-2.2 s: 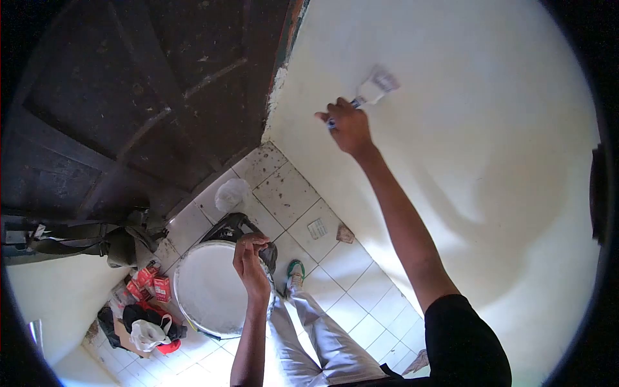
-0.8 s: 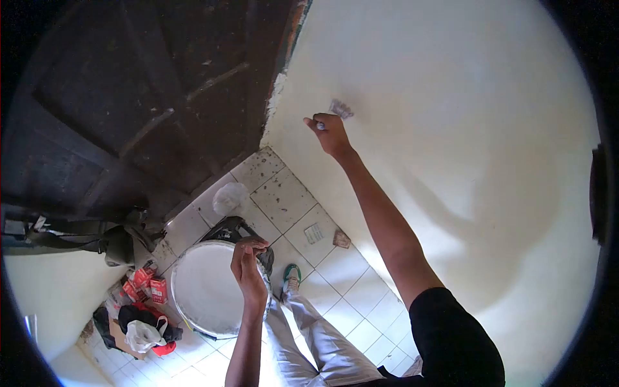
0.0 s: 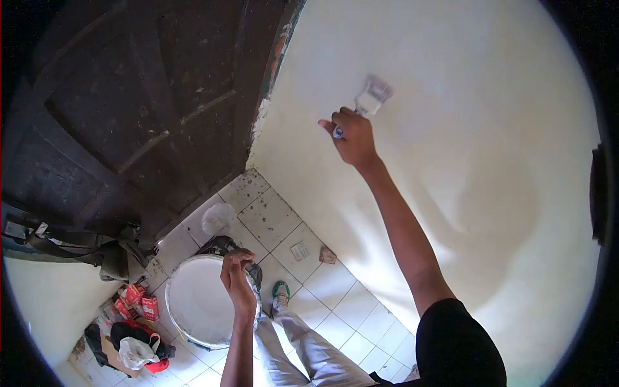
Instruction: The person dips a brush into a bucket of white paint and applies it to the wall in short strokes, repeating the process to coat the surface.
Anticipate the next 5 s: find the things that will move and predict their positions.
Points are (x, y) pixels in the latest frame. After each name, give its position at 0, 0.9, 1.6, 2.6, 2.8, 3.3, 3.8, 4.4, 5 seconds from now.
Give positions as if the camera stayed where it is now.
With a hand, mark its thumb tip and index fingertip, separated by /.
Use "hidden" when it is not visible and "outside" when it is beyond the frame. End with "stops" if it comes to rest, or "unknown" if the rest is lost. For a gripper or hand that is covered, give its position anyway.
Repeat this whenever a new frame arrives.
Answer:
paintbrush with blue handle: (366, 104) (356, 159) (403, 129) (399, 129) (381, 135) (418, 79) (419, 135) (370, 154) (370, 128)
left hand: (234, 259)/(246, 259) (233, 265)/(247, 267) (226, 256)/(239, 260) (218, 268)/(230, 271) (210, 267)/(223, 271) (220, 265)/(233, 268) (253, 253)/(264, 256) (308, 214)/(314, 218) (281, 221)/(287, 224)
right hand: (323, 122)/(339, 127) (327, 163)/(339, 171) (354, 145)/(368, 150) (357, 148)/(374, 155) (359, 147)/(371, 155) (387, 109)/(399, 99) (385, 162)/(405, 144) (369, 177)/(374, 170) (357, 137)/(347, 142)

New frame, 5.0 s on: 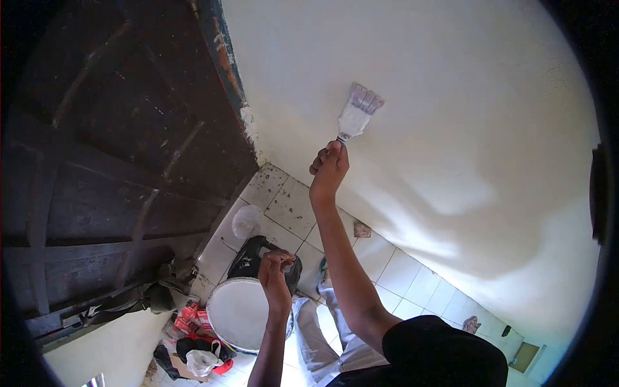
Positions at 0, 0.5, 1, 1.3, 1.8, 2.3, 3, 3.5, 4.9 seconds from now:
paintbrush with blue handle: (351, 125) (338, 161) (391, 90) (351, 127) (332, 126) (395, 80) (372, 140) (428, 81) (318, 160)
left hand: (276, 257)/(283, 258) (252, 266)/(260, 267) (236, 275)/(250, 276) (234, 277)/(249, 276) (237, 281)/(251, 282) (216, 290)/(229, 287) (236, 298)/(255, 298) (251, 332)/(273, 334) (231, 313)/(250, 314)
right hand: (338, 141)/(328, 150) (335, 161)/(331, 166) (377, 128)/(355, 140) (344, 145)/(331, 154) (335, 130)/(331, 142) (378, 112)/(361, 124) (370, 150)/(360, 167) (406, 123)/(377, 146) (314, 170)/(307, 179)

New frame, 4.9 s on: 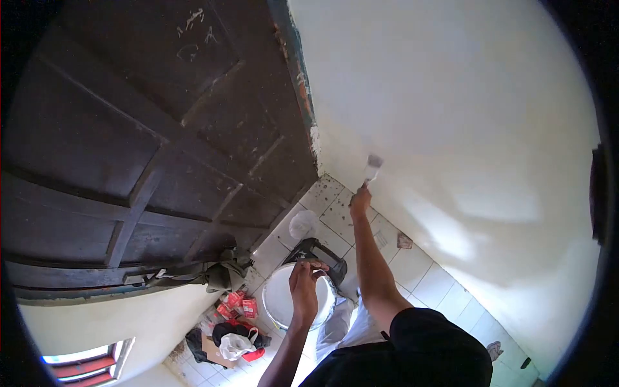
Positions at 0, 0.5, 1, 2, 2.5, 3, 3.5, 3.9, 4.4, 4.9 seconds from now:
paintbrush with blue handle: (370, 173) (435, 136) (400, 157) (484, 123) (406, 161) (464, 129) (459, 153) (458, 160) (395, 231) (394, 187)
left hand: (304, 264)/(317, 267) (312, 277)/(326, 280) (316, 274)/(327, 276) (295, 286)/(314, 286) (314, 293)/(331, 292) (306, 311)/(324, 310) (309, 327)/(323, 325) (308, 330)/(320, 330) (332, 304)/(331, 304) (354, 221)/(357, 221)
right hand: (367, 181)/(361, 188) (432, 149)/(423, 162) (393, 171)/(382, 179) (471, 152)/(451, 165) (404, 167)/(393, 179) (453, 154)/(437, 165) (455, 158)/(442, 169) (450, 176)/(438, 183) (398, 244)/(392, 250) (406, 208)/(402, 215)

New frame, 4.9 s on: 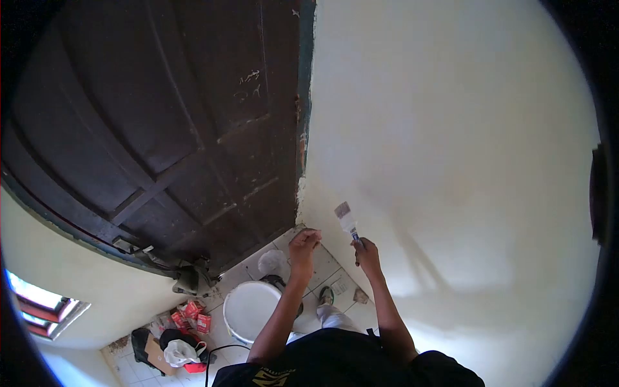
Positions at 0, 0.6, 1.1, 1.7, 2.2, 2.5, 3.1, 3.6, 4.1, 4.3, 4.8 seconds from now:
paintbrush with blue handle: (349, 225) (311, 218) (267, 267) (252, 311) (259, 307) (276, 304) (257, 311) (253, 313) stops
left hand: (315, 234)/(317, 235) (307, 242)/(312, 246) (251, 297)/(260, 303) (226, 362)/(225, 364) (237, 359)/(240, 357) (248, 353)/(249, 350) (217, 337)/(224, 339) (224, 325)/(224, 326) stops
right hand: (355, 242)/(352, 247) (327, 227)/(327, 227) (291, 274)/(289, 273) (275, 318)/(273, 315) (283, 315)/(278, 307) (299, 308)/(295, 301) (271, 309)/(272, 308) (257, 311)/(258, 309) (252, 317)/(254, 315) (252, 319)/(252, 317) (256, 318)/(256, 314)

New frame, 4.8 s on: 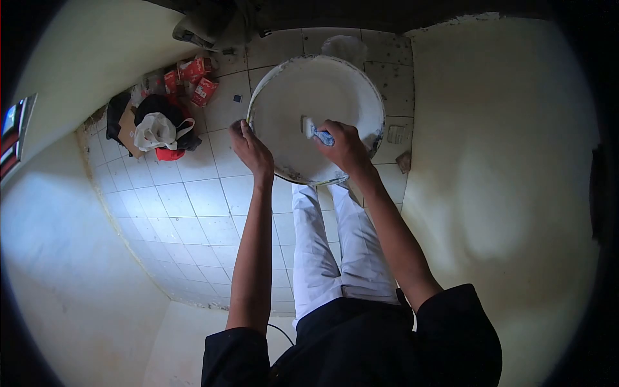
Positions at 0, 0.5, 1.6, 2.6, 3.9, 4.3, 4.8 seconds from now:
paintbrush with blue handle: (314, 131) (307, 128) (319, 143) (320, 132) (311, 142) (304, 141) (307, 135)
right hand: (317, 137)/(324, 132) (301, 122)/(313, 128) (329, 130)/(330, 139) (327, 132)/(327, 125) (317, 131)/(325, 138) (302, 132)/(311, 135) (314, 138)/(316, 132)

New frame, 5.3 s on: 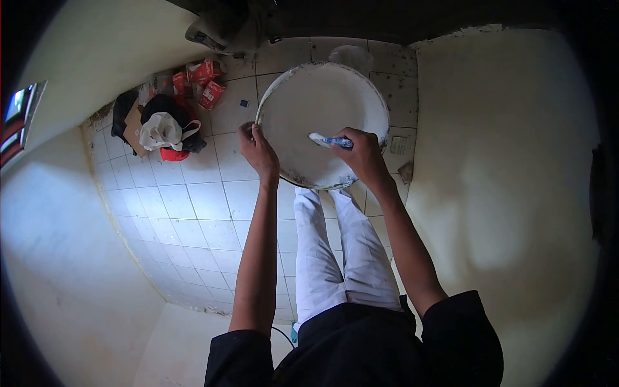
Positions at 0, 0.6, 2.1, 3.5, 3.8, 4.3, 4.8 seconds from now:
paintbrush with blue handle: (326, 141) (325, 135) (326, 143) (330, 147) (328, 136) (337, 142) (462, 207)
left hand: (253, 125)/(255, 125) (254, 125)/(256, 125) (254, 125)/(255, 126) (255, 124)/(257, 126) (256, 126)/(259, 127) (255, 129)/(258, 129) (312, 171)/(311, 167)
right hand: (336, 146)/(340, 138) (326, 142)/(331, 136) (329, 139)/(333, 142) (333, 159)/(337, 157) (332, 153)/(335, 150) (340, 157)/(344, 155) (467, 230)/(468, 222)

